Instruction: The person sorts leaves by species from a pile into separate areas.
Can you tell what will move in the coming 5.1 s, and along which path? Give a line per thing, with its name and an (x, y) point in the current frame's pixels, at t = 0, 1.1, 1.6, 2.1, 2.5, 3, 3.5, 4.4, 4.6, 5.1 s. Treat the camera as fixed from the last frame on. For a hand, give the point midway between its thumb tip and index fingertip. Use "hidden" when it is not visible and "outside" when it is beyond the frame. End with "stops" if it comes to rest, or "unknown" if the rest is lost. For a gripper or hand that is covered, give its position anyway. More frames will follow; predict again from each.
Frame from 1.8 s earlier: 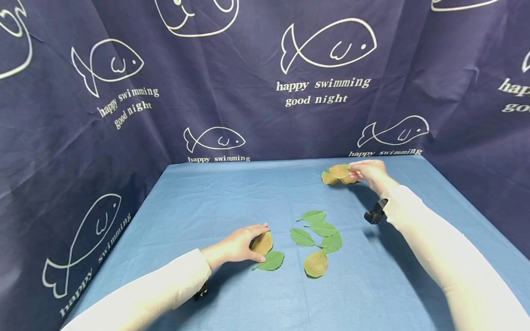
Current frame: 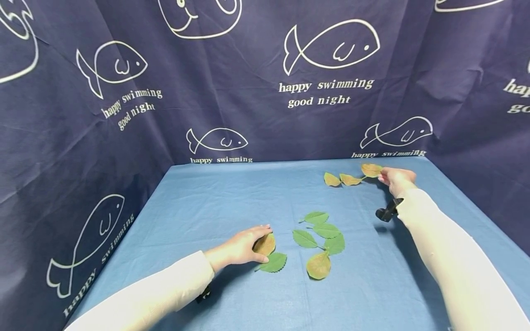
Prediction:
yellow-brown leaf: (371, 170) (370, 181) stops
right hand: (388, 172) (388, 181) (393, 181) (392, 178) (386, 180) (366, 184) (343, 194) (321, 223) (315, 226) (298, 229)

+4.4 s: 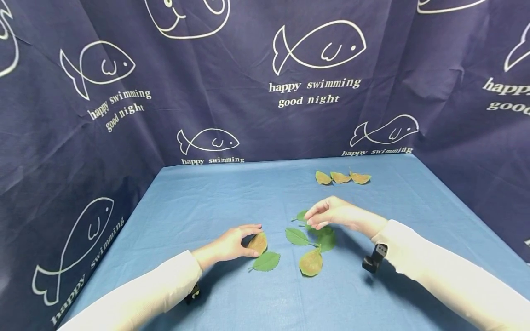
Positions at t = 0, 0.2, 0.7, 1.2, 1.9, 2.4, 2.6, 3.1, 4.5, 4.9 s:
yellow-brown leaf: (258, 244) (258, 244) (258, 244) (258, 244) (260, 244) (273, 237) (275, 237) (276, 237) (306, 203) (318, 198)
left hand: (266, 243) (267, 244) (267, 247) (267, 247) (267, 247) (268, 248) (268, 248) (270, 251) stops
right hand: (312, 220) (307, 224) (290, 228) (276, 237) (271, 239) (283, 232) (286, 232) (286, 232) (320, 200) (332, 195)

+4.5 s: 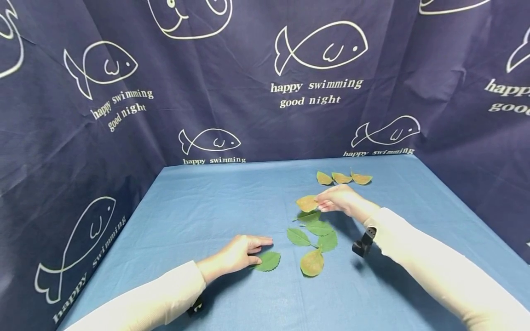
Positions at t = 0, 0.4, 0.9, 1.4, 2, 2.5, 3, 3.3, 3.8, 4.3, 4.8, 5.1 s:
yellow-brown leaf: (307, 203) (320, 198) (334, 193) (342, 191) (349, 190) (355, 191) stops
right hand: (321, 201) (333, 196) (347, 192) (356, 191) (364, 190) (371, 190) (372, 189) (373, 189) (373, 191) (373, 194) (371, 195) (367, 194)

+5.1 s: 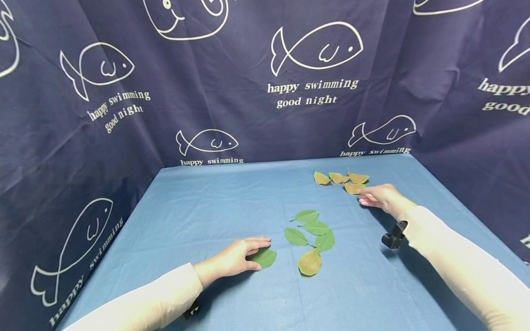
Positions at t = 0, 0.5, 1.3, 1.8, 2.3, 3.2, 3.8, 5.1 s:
yellow-brown leaf: (310, 262) (310, 262) (310, 262) (310, 262) (310, 262) (310, 263) (311, 260) (328, 211)
right hand: (364, 193) (350, 194) (329, 206) (320, 220) (314, 233) (322, 251) (322, 247) (345, 204)

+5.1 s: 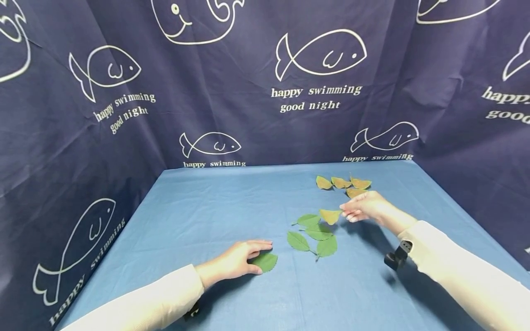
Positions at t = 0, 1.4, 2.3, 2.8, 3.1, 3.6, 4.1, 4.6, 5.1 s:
yellow-brown leaf: (330, 216) (336, 194) stops
right hand: (347, 209) (353, 191) (360, 191) (364, 192) (367, 192) (367, 197) (364, 197) (357, 198) (349, 201)

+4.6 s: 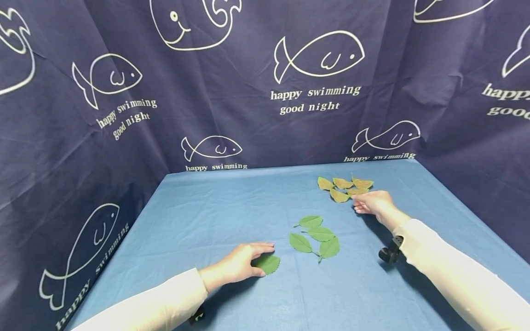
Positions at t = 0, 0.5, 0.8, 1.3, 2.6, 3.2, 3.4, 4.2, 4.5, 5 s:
green leaf: (320, 234) (320, 234) (320, 234) (320, 234) (320, 234) (320, 234) (321, 235) (307, 217) (300, 210) (293, 205)
right hand: (359, 198) (351, 202) (343, 207) (334, 215) (328, 230) (329, 234) (329, 234) (316, 215) (311, 207) (303, 202)

